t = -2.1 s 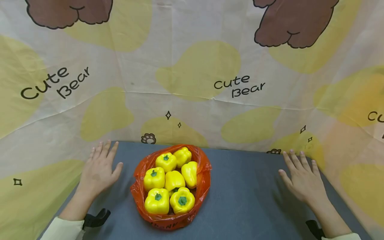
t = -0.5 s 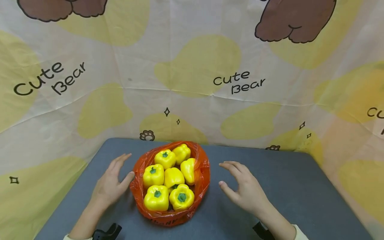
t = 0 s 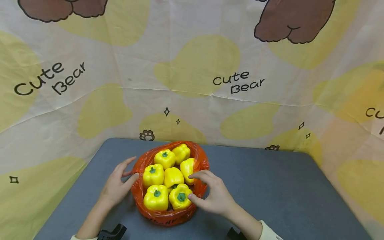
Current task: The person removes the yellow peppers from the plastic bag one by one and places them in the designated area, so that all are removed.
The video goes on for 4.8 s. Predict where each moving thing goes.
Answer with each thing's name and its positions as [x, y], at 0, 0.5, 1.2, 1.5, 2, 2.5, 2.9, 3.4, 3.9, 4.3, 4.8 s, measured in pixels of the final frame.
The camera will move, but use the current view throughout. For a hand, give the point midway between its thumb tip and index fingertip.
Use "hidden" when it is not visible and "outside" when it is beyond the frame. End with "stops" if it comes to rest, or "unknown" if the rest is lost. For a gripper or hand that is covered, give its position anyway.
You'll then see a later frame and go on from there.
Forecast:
yellow bell pepper: [181, 197] [181, 197] [181, 196] [181, 196] [181, 197] [182, 197] [182, 195] [184, 190] [191, 179] [201, 170] [215, 161]
left hand: [134, 166] [137, 167] [142, 168] stops
right hand: [186, 188] [176, 193] [173, 197] [173, 199] [173, 199] [174, 197] [174, 196] [177, 189] [185, 178] [195, 168] [210, 158]

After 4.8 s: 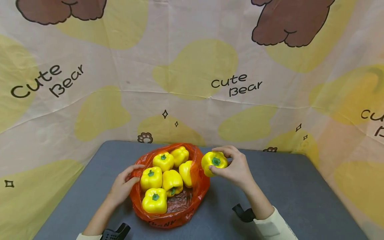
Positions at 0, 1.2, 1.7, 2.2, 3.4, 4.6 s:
yellow bell pepper: [214, 163] [229, 164] [228, 166] stops
right hand: [209, 160] [224, 160] [224, 161] [223, 163] [217, 158] [173, 176]

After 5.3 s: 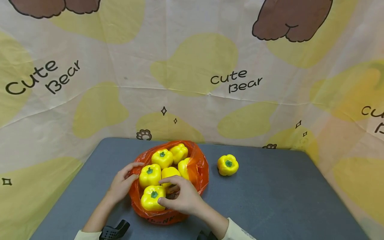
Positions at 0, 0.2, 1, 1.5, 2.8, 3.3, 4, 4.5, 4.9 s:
yellow bell pepper: [153, 198] [153, 198] [153, 198] [154, 198] [164, 184] [182, 168] [214, 154] [229, 150] [238, 150]
right hand: [156, 192] [155, 194] [151, 198] [152, 197] [164, 182] [182, 166] [216, 153] [231, 148] [240, 148]

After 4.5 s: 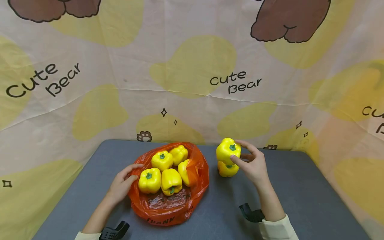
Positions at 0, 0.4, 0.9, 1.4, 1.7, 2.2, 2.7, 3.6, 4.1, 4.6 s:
yellow bell pepper: [228, 151] [237, 152] [246, 154] [247, 158] [246, 162] stops
right hand: [230, 150] [240, 149] [248, 151] [249, 156] [248, 159] [247, 159] [247, 155] [226, 154] [204, 158] [179, 169]

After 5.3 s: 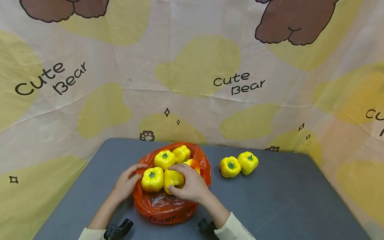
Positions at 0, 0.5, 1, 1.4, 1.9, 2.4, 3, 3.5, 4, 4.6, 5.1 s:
yellow bell pepper: [173, 181] [173, 181] [172, 181] [172, 181] [172, 181] [173, 182] [182, 182] [205, 175] [222, 176] [224, 185] [222, 188]
right hand: [165, 179] [164, 180] [163, 181] [163, 182] [164, 183] [166, 183] [176, 180] [202, 174] [217, 174] [216, 182] [215, 184]

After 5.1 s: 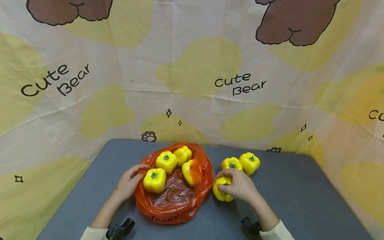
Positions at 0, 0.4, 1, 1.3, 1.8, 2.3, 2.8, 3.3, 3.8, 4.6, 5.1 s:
right hand: [216, 184] [215, 182] [213, 182] [214, 183] [213, 185] [213, 187] [213, 188] [213, 187] [205, 178] [175, 175] [176, 172]

